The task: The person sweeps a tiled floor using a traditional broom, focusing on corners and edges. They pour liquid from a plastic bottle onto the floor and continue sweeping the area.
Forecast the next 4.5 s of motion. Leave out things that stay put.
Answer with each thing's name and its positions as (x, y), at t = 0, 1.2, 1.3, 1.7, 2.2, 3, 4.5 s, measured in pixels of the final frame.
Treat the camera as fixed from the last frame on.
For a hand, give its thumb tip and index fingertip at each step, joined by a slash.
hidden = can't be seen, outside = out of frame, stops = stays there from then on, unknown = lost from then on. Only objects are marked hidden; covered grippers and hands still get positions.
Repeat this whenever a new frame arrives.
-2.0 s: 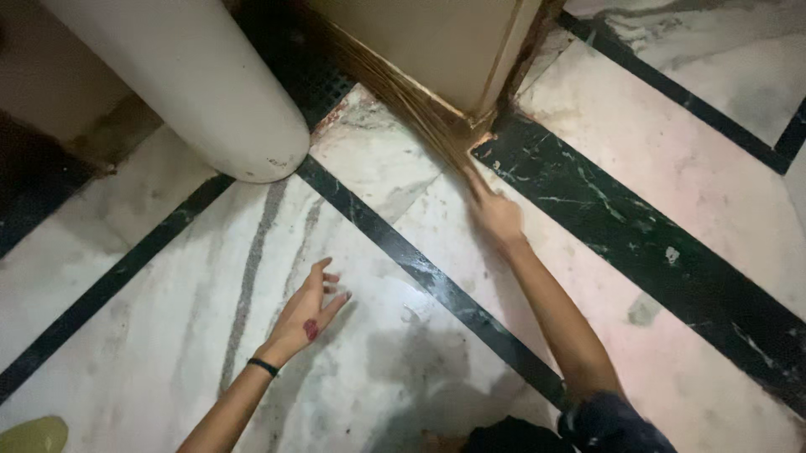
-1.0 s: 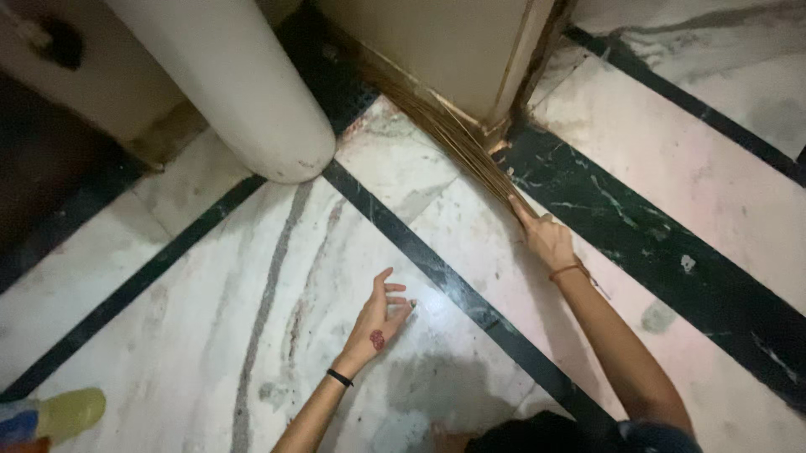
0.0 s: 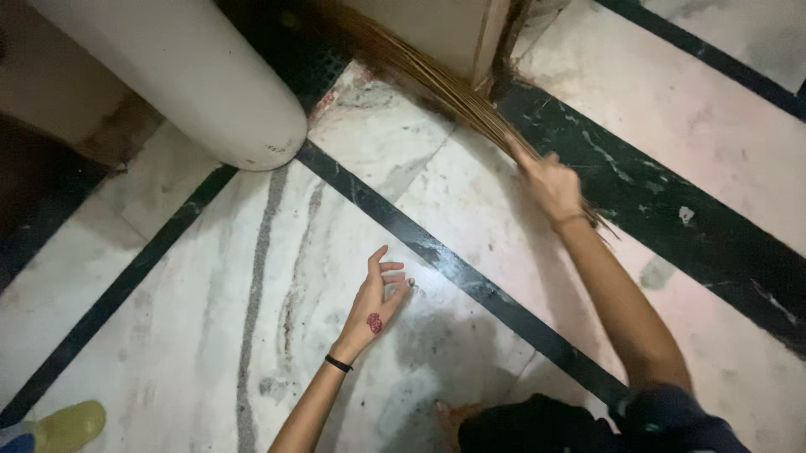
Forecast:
brown stick broom: (469, 106) (450, 155) (440, 127) (470, 160) (424, 101) (452, 39) (458, 77)
left hand: (407, 285)/(384, 248) (421, 289)/(398, 252) (423, 292)/(398, 255) (418, 294)/(395, 255) (432, 264)/(405, 227) (426, 242)/(396, 208) (408, 250)/(382, 222)
right hand: (533, 166)/(510, 141) (502, 229)/(502, 197) (491, 206)/(492, 175) (517, 251)/(522, 221) (476, 179)/(477, 138) (492, 104)/(493, 62) (505, 155)/(511, 119)

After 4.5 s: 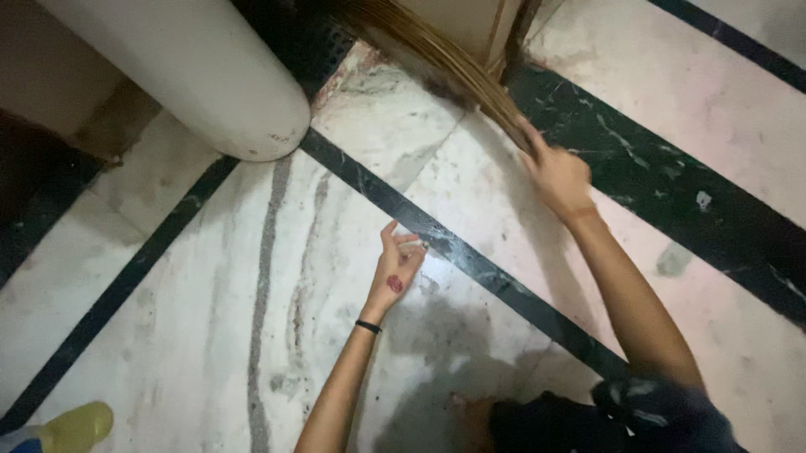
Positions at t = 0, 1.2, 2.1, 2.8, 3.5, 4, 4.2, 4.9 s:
brown stick broom: (472, 78) (481, 85) (497, 88) (539, 65) (503, 51) (519, 53) (521, 34) (481, 43)
left hand: (421, 254)/(394, 225) (431, 258)/(403, 228) (436, 242)/(409, 215) (434, 238)/(406, 208) (430, 250)/(403, 219) (430, 250)/(402, 221) (439, 249)/(410, 218) (441, 244)/(411, 215)
right hand: (520, 157)/(526, 120) (533, 159)/(535, 124) (539, 151)/(539, 116) (588, 128)/(585, 86) (539, 125)/(548, 82) (567, 128)/(570, 89) (549, 99)/(555, 56) (514, 108)/(520, 62)

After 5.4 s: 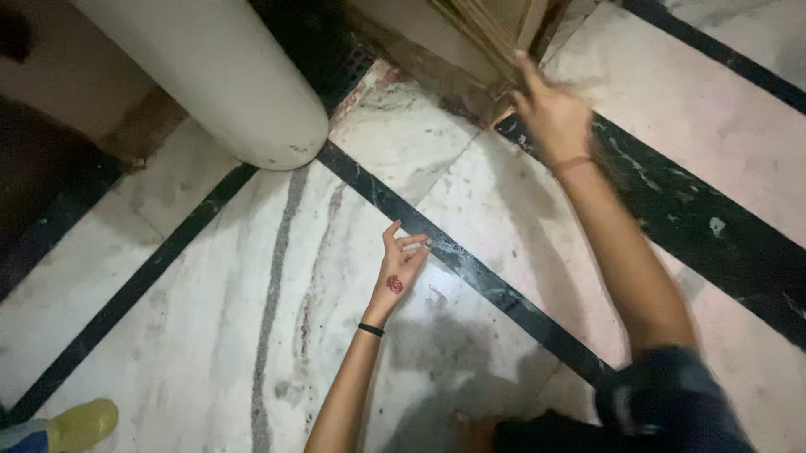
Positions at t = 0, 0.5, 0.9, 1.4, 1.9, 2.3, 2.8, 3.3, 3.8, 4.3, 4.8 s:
brown stick broom: (491, 40) (450, 111) (573, 31) (511, 78) (476, 84) (454, 120) (487, 139) (460, 158) (460, 179) (454, 164) (323, 219)
left hand: (424, 249)/(398, 222) (424, 245)/(396, 227) (430, 242)/(402, 220) (434, 236)/(406, 212) (424, 233)/(396, 210) (422, 249)/(396, 225) (426, 262)/(401, 236) (457, 270)/(432, 247) (445, 296)/(414, 276) (434, 300)/(405, 279) (331, 315)/(304, 282)
right hand: (513, 98)/(523, 55) (499, 181)/(506, 151) (589, 100)/(604, 55) (583, 141)/(583, 104) (525, 148)/(532, 112) (494, 197)/(503, 167) (535, 216)/(547, 187) (516, 241)/(526, 213) (521, 261)/(526, 230) (518, 258)/(525, 232) (399, 330)/(407, 280)

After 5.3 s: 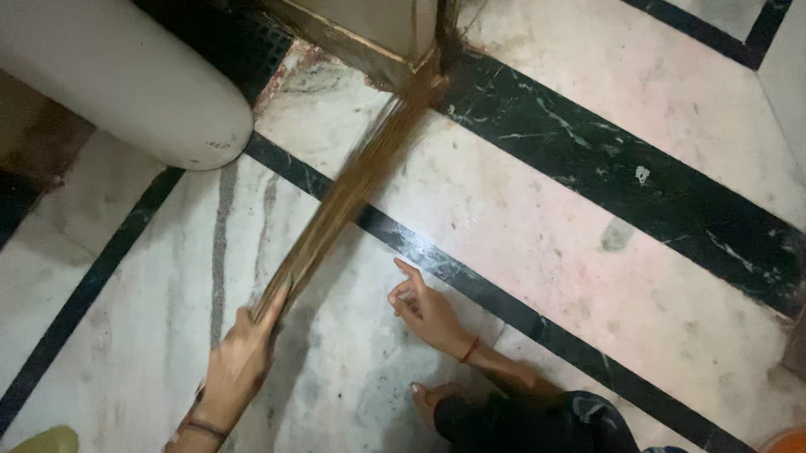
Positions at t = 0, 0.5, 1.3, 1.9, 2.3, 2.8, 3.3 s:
brown stick broom: (321, 233) (321, 257) (230, 346) outside outside outside (116, 309)
left hand: (260, 336)/(276, 286) (263, 359)/(278, 303) (218, 446)/(202, 398) outside outside outside (141, 356)/(113, 325)
right hand: (391, 300)/(398, 261) (398, 306)/(403, 268) (407, 316)/(403, 278) (320, 384)/(292, 373) (324, 379)/(311, 363) (290, 392)/(276, 370) (308, 403)/(301, 382)

